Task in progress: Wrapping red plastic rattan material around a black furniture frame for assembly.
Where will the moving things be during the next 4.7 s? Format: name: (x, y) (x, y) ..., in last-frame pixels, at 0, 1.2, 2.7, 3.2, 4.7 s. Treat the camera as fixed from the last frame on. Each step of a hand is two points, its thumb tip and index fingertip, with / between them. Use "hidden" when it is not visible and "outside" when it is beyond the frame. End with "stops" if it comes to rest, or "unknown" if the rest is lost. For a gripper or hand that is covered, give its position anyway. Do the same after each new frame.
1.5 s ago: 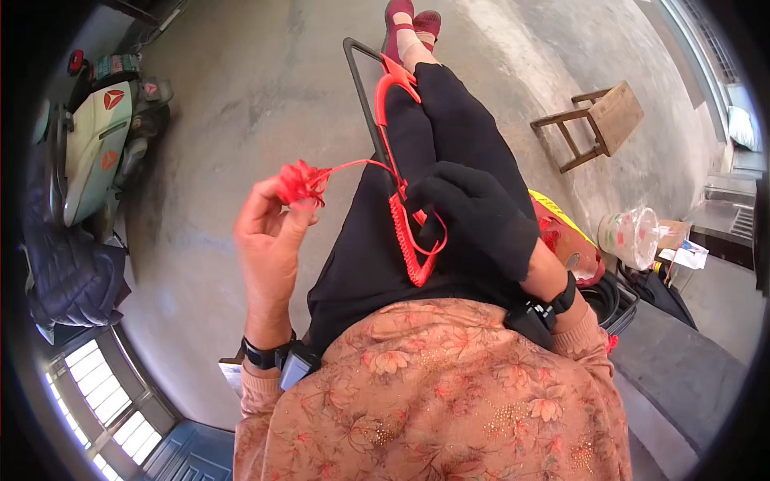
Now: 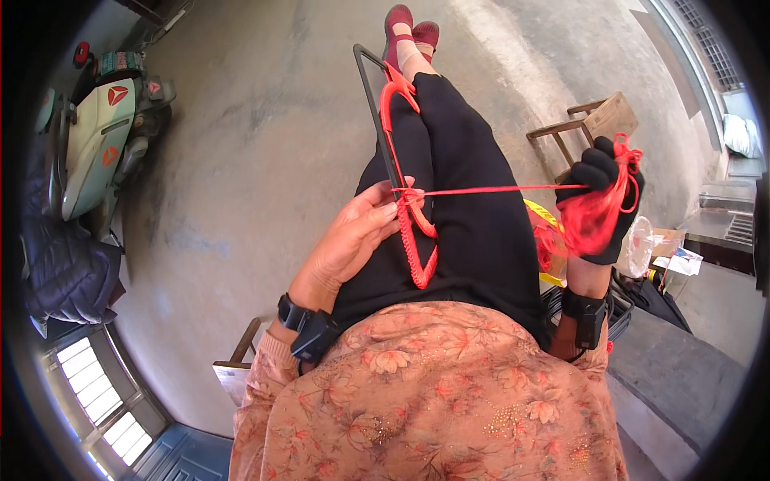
black metal frame partly wrapped in red rattan: (398, 174) (577, 119) (425, 178) (417, 165) (426, 152)
bundle of red plastic rattan strip: (602, 204) (595, 249) (524, 254) (567, 276) (451, 244)
left hand: (392, 205)/(406, 183) (565, 252)/(560, 213) (455, 278)/(454, 255) (461, 256)/(447, 239) (431, 189)/(458, 205)
right hand: (606, 163)/(584, 142) (593, 224)/(576, 227) (514, 246)/(497, 235) (544, 286)/(543, 289) (458, 279)/(458, 257)

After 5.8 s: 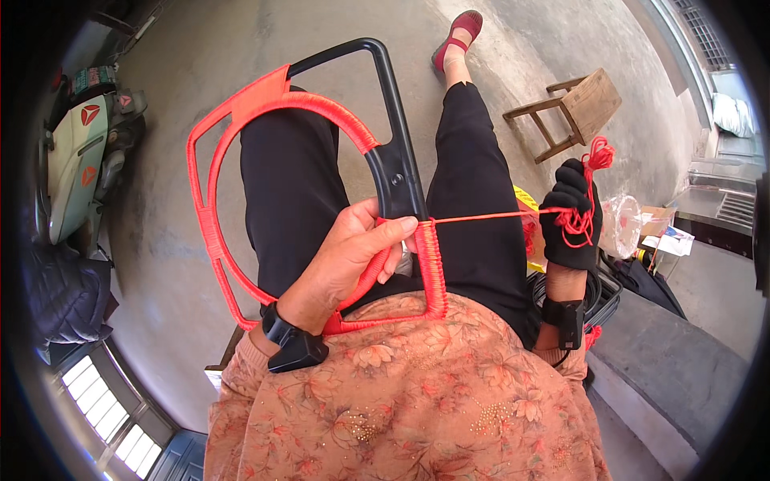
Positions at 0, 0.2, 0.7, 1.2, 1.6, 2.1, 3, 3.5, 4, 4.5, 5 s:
black metal frame partly wrapped in red rattan: (369, 147) (375, 150) (380, 147) (363, 146) (367, 146) (369, 144) (375, 135) (381, 138) (388, 138) (387, 136) (383, 134)
bundle of red plastic rattan strip: (585, 195) (540, 215) (409, 253) (405, 207) (416, 212) (551, 247) (572, 209) (552, 198) (419, 231) stops
left hand: (413, 217)/(415, 220) (415, 217)/(415, 222) (383, 195)/(406, 194) (400, 237)/(411, 201) (401, 238)/(414, 193) (422, 227)/(418, 220) (427, 215)/(421, 206) (389, 194)/(393, 202) (392, 196)/(401, 194) (386, 189)/(396, 191) (392, 194)/(403, 188)
right hand: (555, 225)/(559, 199) (546, 214)/(545, 196) (450, 222)/(432, 201) (463, 229)/(470, 203) (439, 238)/(428, 230) (569, 229)/(545, 209) (585, 183)/(575, 173) (567, 227)/(557, 204) (417, 220)/(415, 188) (413, 213)/(415, 180) (426, 191)/(432, 163)

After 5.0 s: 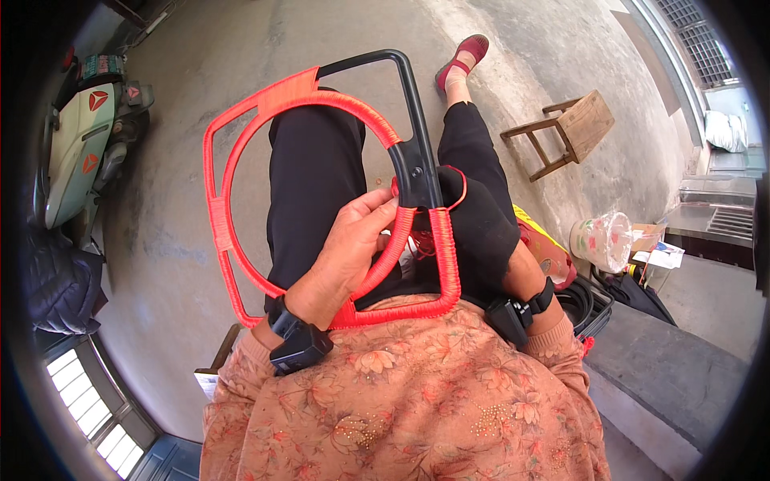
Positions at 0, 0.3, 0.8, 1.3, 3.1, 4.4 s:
bundle of red plastic rattan strip: (420, 238) (378, 181) (462, 204) (463, 240) (486, 223) (377, 176)
left hand: (399, 198)/(410, 194) (378, 188)/(384, 184) (382, 198)/(386, 204) (400, 208)/(408, 216) (397, 207)/(401, 217) (393, 207)/(403, 196)
right hand: (431, 198)/(437, 172) (445, 179)/(452, 152) (473, 208)/(470, 187) (448, 243)/(441, 237) (505, 195)/(482, 184) (434, 207)/(422, 206)

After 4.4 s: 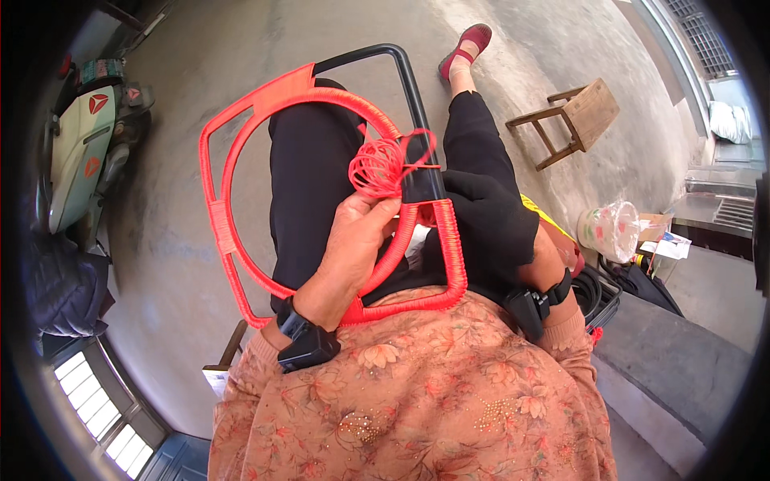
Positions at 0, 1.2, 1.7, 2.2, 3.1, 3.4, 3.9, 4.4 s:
black metal frame partly wrapped in red rattan: (395, 136) (388, 137) (393, 137) (382, 135) (378, 131) stops
bundle of red plastic rattan strip: (380, 166) (507, 206) (581, 194) (521, 206) (542, 175) (586, 198) (487, 216) (484, 198)
left hand: (398, 197)/(408, 186) (405, 200)/(404, 196) (395, 195)/(396, 202) (398, 191)/(408, 191) (395, 192)/(385, 182) (398, 190)/(392, 187) (388, 184)/(389, 187) (386, 186)/(387, 188)
right hand: (439, 197)/(427, 195) (489, 212)/(487, 201) (588, 166)/(568, 158) (545, 226)/(535, 195) (550, 172)/(549, 159) (594, 186)/(590, 176) (472, 212)/(464, 213) (469, 198)/(466, 181)

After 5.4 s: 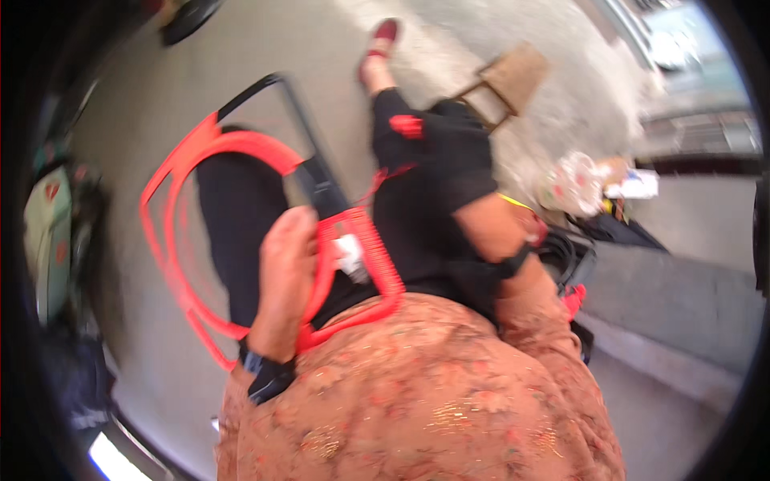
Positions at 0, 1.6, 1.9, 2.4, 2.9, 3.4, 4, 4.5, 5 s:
bundle of red plastic rattan strip: (404, 130) (541, 163) (386, 193) (417, 203) (353, 230) (289, 193) (511, 147) (413, 199) (410, 204)
left hand: (303, 214)/(317, 216) (323, 207)/(325, 198) (324, 210)/(325, 207) (320, 206)/(323, 213) (322, 206)/(333, 203) (290, 207)/(290, 200) (317, 206)/(322, 212) stops
right hand: (415, 127)/(415, 113) (566, 140)/(555, 149) (386, 173)/(373, 175) (404, 209)/(399, 190) (366, 240)/(346, 215) (334, 190)/(323, 150) (512, 137)/(511, 122) (391, 204)/(383, 200) (395, 208)/(391, 200)

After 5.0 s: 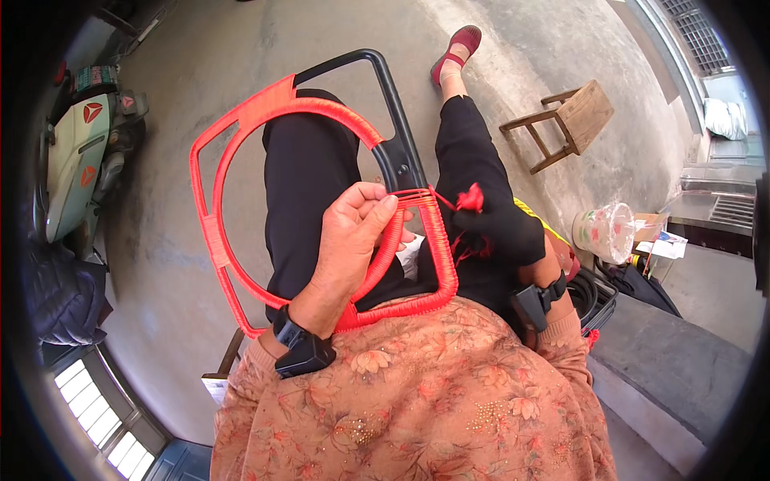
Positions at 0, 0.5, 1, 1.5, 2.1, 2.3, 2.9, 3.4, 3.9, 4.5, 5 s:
black metal frame partly wrapped in red rattan: (375, 142) (383, 146) (397, 158) (391, 150) (379, 145) stops
bundle of red plastic rattan strip: (470, 214) (474, 190) (463, 200) (520, 156) (357, 165) (347, 166) (480, 181) (493, 220) (489, 213) (480, 237) (414, 217)
left hand: (389, 196)/(389, 197) (388, 195)/(392, 201) (399, 207)/(402, 218) (382, 192)/(400, 202) (365, 186)/(380, 186) (362, 187)/(372, 183) (382, 190)/(395, 190) (389, 198)/(389, 195) (388, 196)/(390, 200) (387, 201)/(391, 199) (402, 203)/(405, 203)
right hand: (456, 215)/(451, 206) (476, 163)/(476, 177) (439, 208)/(440, 214) (512, 146)/(509, 141) (440, 189)/(435, 173) (424, 207)/(415, 181) (505, 184)/(503, 164) (524, 219)/(519, 194) (539, 188)/(522, 160) (494, 237)/(486, 211) (419, 199)/(410, 164)

